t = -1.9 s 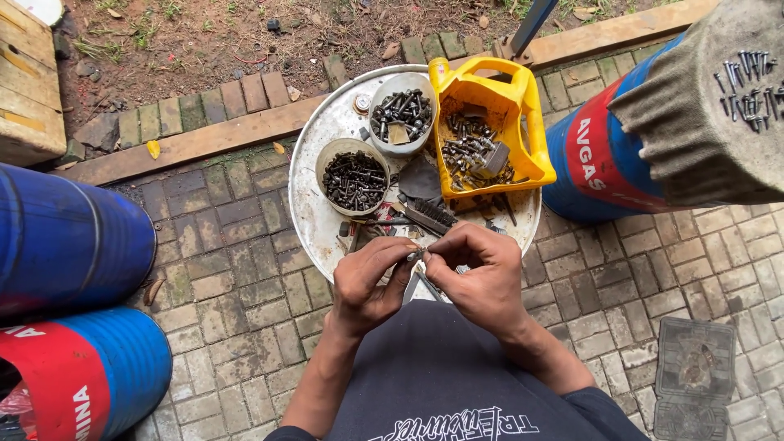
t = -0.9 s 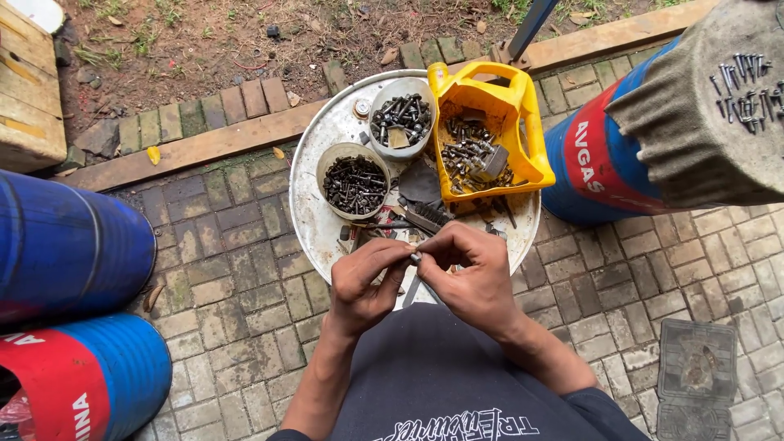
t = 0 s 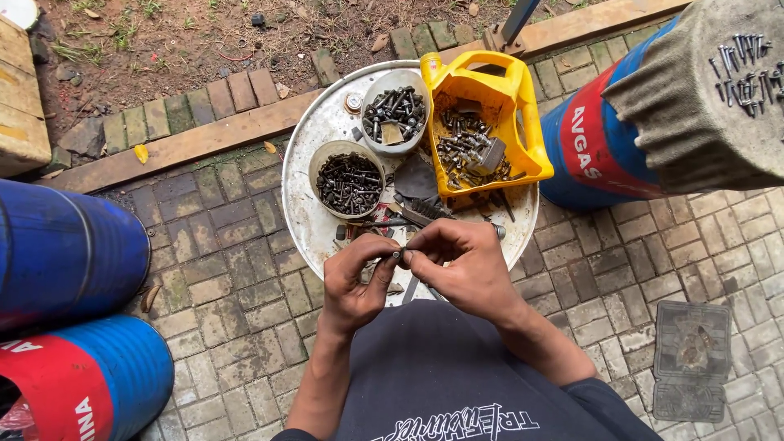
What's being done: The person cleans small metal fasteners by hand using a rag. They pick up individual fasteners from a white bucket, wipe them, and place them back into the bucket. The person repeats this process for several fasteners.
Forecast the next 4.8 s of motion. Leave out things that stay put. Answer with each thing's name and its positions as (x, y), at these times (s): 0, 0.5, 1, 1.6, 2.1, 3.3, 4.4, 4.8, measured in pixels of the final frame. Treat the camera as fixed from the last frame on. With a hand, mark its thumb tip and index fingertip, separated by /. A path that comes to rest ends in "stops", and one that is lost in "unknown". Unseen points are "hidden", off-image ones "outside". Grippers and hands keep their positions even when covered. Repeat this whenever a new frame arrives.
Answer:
small metal bolt: (399, 256) (410, 262) (412, 260) (408, 257) (409, 259) (416, 258) (421, 257) (416, 266)
left hand: (395, 254)/(398, 251) (408, 260)/(412, 259) (407, 258)/(413, 257) (402, 255)/(407, 253) (402, 256)/(407, 254) (414, 263)/(421, 262) (416, 260)/(423, 258) (410, 263)/(415, 261)
right hand: (406, 253)/(405, 247) (418, 260)/(415, 257) (417, 259)/(419, 256) (415, 256)/(418, 252) (412, 262)/(413, 259) (423, 254)/(423, 251) (425, 256)/(426, 254) (425, 269)/(425, 268)

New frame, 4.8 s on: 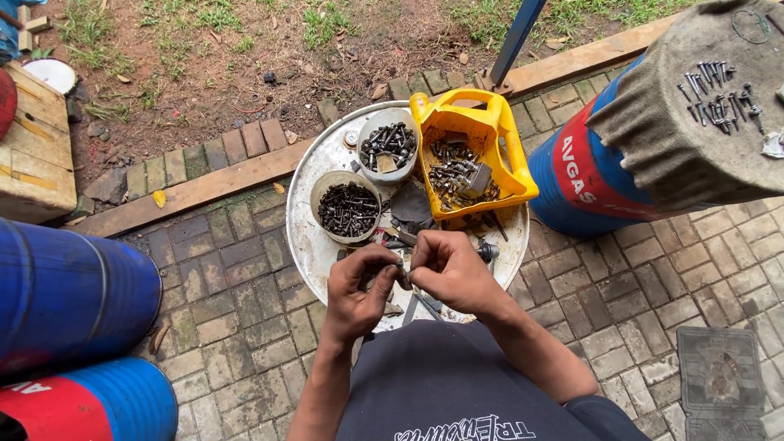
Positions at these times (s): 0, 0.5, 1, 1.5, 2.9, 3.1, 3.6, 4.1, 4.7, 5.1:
small metal bolt: (403, 269) (399, 268) (398, 262) (391, 267) (389, 272) (391, 273) (383, 272) (425, 285) (496, 257) (531, 257)
left hand: (395, 264)/(400, 263) (394, 267)/(398, 266) (393, 265)/(398, 263) (391, 270)/(394, 268) (389, 275)/(393, 274) (391, 275)/(393, 274) (383, 275)/(386, 274) (424, 288)/(418, 280) (500, 262)/(495, 245) (522, 252)/(517, 227)
right hand: (413, 274)/(412, 272) (403, 269)/(407, 264) (406, 258)/(406, 253) (403, 263)/(400, 264) (409, 274)/(405, 281) (410, 275)/(406, 283) (411, 260)/(407, 266) (450, 279)/(446, 282) (516, 243)/(511, 243) (559, 228)/(557, 227)

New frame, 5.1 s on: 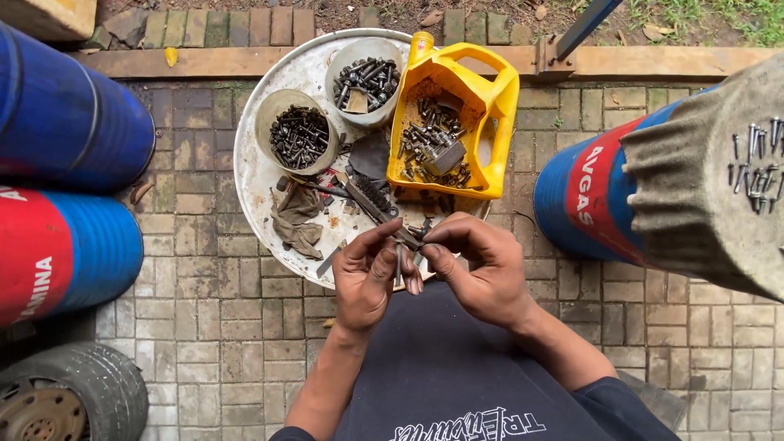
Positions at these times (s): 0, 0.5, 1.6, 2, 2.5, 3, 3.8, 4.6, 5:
small metal bolt: (399, 261) (427, 268) (430, 235) (423, 236) (418, 246) (417, 246) (435, 235) (430, 242) (435, 237)
left hand: (391, 252)/(401, 224) (435, 272)/(426, 243) (446, 267)/(430, 205) (439, 269)/(421, 208) (433, 282)/(422, 219) (434, 282)/(423, 219) (450, 267)/(433, 208) (448, 277)/(431, 212) (456, 264)/(432, 208)
right hand: (427, 244)/(427, 242) (442, 240)/(436, 244) (434, 227)/(436, 227) (427, 223)/(430, 226) (428, 229)/(431, 231) (422, 231)/(417, 252) (435, 215)/(439, 242) (436, 222)/(445, 252) (444, 213)/(435, 238)

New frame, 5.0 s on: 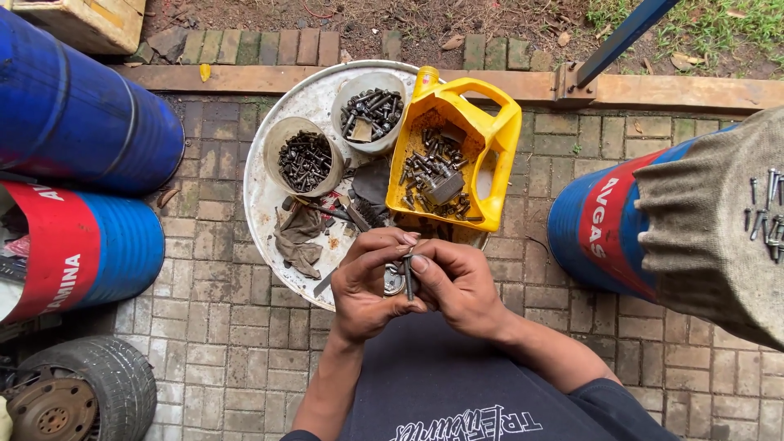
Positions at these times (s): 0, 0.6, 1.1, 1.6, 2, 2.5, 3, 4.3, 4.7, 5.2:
right hand: (420, 254)/(410, 277) (413, 256)/(406, 275) (407, 253)/(412, 279) (407, 259)/(426, 281) (403, 258)/(409, 288) (407, 260)/(403, 289) (401, 263)/(400, 282) (403, 270)/(404, 291) stops

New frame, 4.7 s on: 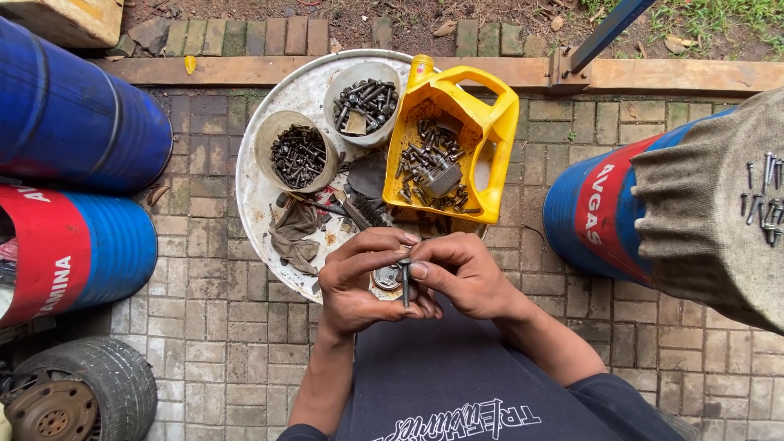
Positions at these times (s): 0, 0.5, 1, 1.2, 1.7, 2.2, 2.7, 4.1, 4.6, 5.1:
small metal bolt: (405, 283) (407, 286) (404, 278) (403, 269) (399, 262) (404, 266) (402, 262) (402, 270) (403, 276) (392, 261)
left hand: (423, 310)/(404, 259) (427, 313)/(408, 261) (426, 304)/(400, 252) (425, 285)/(396, 243) (411, 266)/(389, 247) (425, 279)/(397, 242) (427, 272)/(398, 246) (413, 271)/(399, 256) (413, 288)/(397, 263) (402, 276)/(388, 245)
right hand: (410, 267)/(406, 291) (410, 269)/(409, 293) (411, 254)/(402, 272) (410, 256)/(402, 248) (402, 257)/(397, 259) (401, 253)/(398, 266) (398, 258)/(398, 249) (400, 260)/(412, 278) (401, 268)/(411, 284) (393, 254)/(400, 271)

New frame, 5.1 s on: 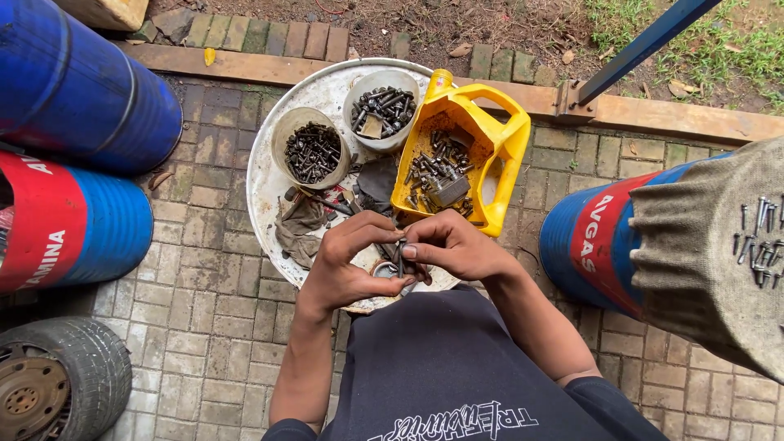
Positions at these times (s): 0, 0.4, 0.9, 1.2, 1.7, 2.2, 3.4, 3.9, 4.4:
small metal bolt: (401, 257) (396, 249) (394, 250) (395, 249) (397, 249) (397, 249) (337, 289) (260, 299) (205, 301)
left hand: (409, 273)/(400, 241) (407, 266)/(396, 233) (407, 268)/(395, 232) (408, 268)/(396, 232) (408, 268)/(396, 234) (409, 267)/(395, 233) (348, 313)/(336, 268) (271, 327)/(256, 281) (210, 334)/(209, 282)
right hand: (403, 251)/(407, 268) (394, 241)/(398, 255) (393, 244)/(396, 258) (391, 244)/(396, 258) (392, 244)/(399, 255) (394, 249)/(399, 254) (338, 280)/(341, 292) (266, 294)/(267, 305) (208, 301)/(215, 312)

